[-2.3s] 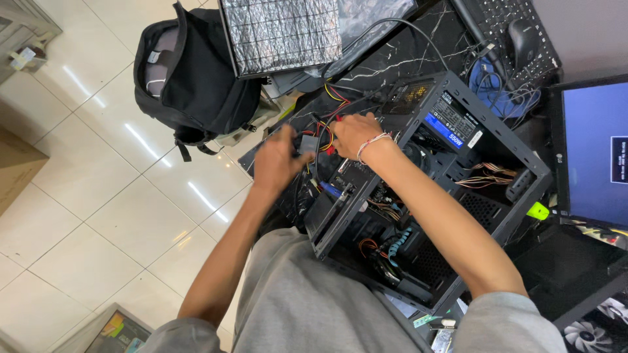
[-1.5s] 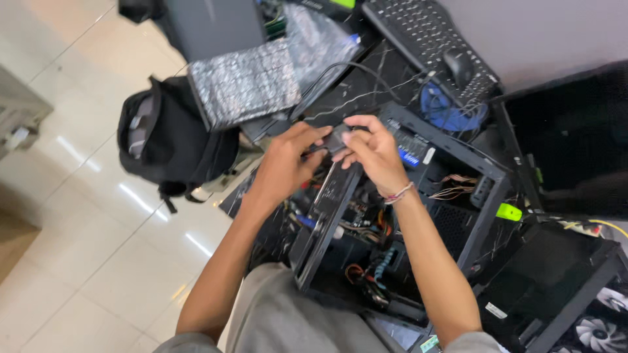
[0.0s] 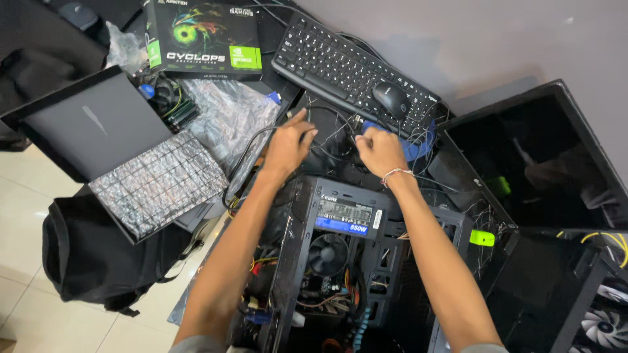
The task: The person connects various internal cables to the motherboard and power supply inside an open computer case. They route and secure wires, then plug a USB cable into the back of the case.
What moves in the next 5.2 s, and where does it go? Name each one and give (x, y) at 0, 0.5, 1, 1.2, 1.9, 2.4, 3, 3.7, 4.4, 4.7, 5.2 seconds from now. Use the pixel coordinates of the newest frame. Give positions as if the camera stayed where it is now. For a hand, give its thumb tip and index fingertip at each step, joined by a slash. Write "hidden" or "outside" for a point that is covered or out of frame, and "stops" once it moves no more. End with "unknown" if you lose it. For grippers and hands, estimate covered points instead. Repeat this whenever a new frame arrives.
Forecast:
small dark gray video adapter: (357, 127) hidden hidden hidden hidden hidden hidden hidden (360, 143) stops
black power cable: (261, 132) (251, 142) (257, 135) (256, 135) (260, 129) (262, 127) (263, 130) (265, 123) stops
left hand: (314, 133)/(314, 129) (232, 211)/(237, 204) (281, 202)/(282, 192) (285, 196)/(290, 188) (281, 193)/(290, 189) (279, 192)/(292, 188) (292, 194)/(289, 182) (406, 219)/(402, 220) (417, 198)/(415, 202) (406, 195)/(401, 197) (414, 199)/(412, 203)
right hand: (358, 140)/(363, 146) (277, 208)/(287, 207) (292, 184)/(308, 193) (290, 185)/(308, 193) (285, 184)/(305, 195) (282, 182)/(299, 190) (291, 180)/(302, 184) (422, 191)/(420, 190) (447, 205)/(430, 208) (428, 203)/(412, 203) (422, 201)/(415, 203)

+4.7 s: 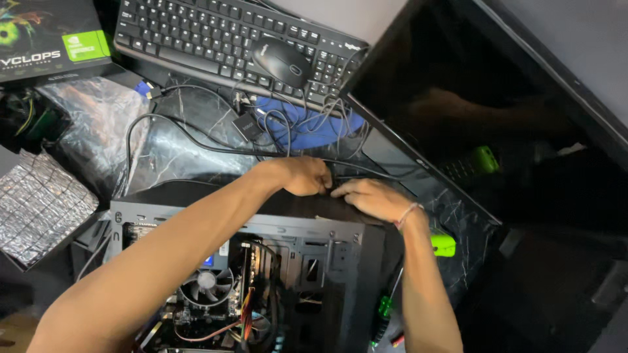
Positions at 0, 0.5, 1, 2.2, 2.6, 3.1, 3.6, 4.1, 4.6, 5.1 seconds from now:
left hand: (326, 187)/(327, 188) (328, 193)/(338, 195) (324, 192)/(342, 197) (347, 200)/(345, 199) outside outside outside outside (113, 345)/(116, 339) outside/(117, 348)
right hand: (344, 197)/(332, 198) (342, 194)/(340, 196) (350, 186)/(344, 193) (365, 204)/(354, 213) (238, 332)/(233, 307) outside outside outside outside outside

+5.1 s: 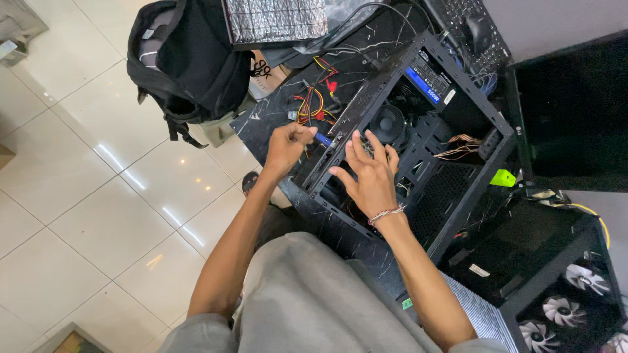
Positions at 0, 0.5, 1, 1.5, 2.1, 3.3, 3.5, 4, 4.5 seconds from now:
left hand: (317, 130)/(315, 132) (321, 143)/(320, 142) (320, 142)/(317, 134) (319, 141)/(318, 135) (319, 142)/(317, 138) (319, 146)/(322, 144) (315, 139)/(318, 134) (320, 140)/(321, 140) (321, 138)/(318, 140)

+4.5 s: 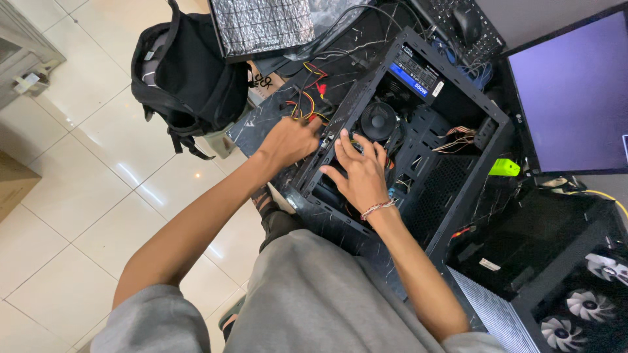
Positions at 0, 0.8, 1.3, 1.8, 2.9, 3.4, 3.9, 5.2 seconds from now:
left hand: (310, 138)/(308, 141) (308, 140)/(308, 139) (303, 145)/(307, 145) (308, 138)/(308, 137) (307, 142)/(309, 136) (304, 139)/(311, 136) (314, 136)/(314, 125) (309, 143)/(307, 142)
right hand: (322, 168)/(337, 141) (322, 167)/(336, 141) (321, 168)/(336, 141) (322, 168)/(336, 140) (321, 168)/(335, 141) (323, 168)/(336, 141) (322, 168)/(336, 141) (311, 103)/(314, 110)

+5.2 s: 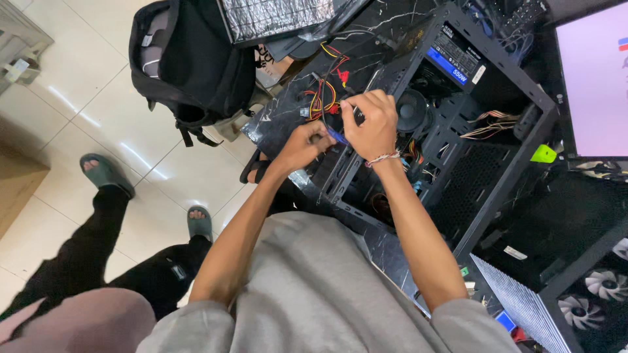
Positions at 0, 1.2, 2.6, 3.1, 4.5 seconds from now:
left hand: (334, 140)/(332, 138) (326, 144)/(331, 141) (323, 143)/(337, 128) (320, 144)/(331, 133) (331, 132)/(334, 129)

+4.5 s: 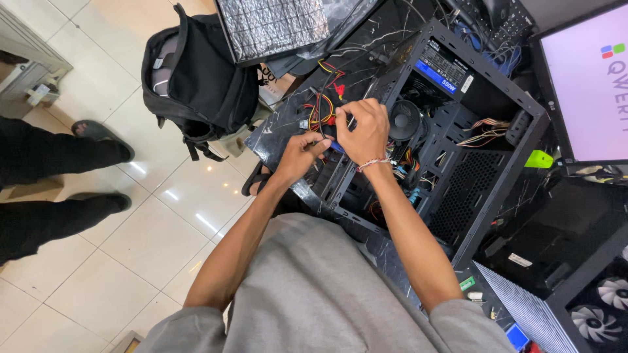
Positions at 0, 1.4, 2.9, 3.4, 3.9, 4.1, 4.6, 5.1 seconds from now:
left hand: (330, 141)/(332, 138) (356, 39)/(365, 35) (384, 62)/(375, 68) (384, 60)/(378, 62) (383, 47)/(382, 53) (376, 44)/(375, 50) (364, 50)/(364, 49) (373, 26)/(372, 32)
right hand: (338, 110)/(341, 117) (422, 25)/(418, 22) (407, 13)/(404, 24) stops

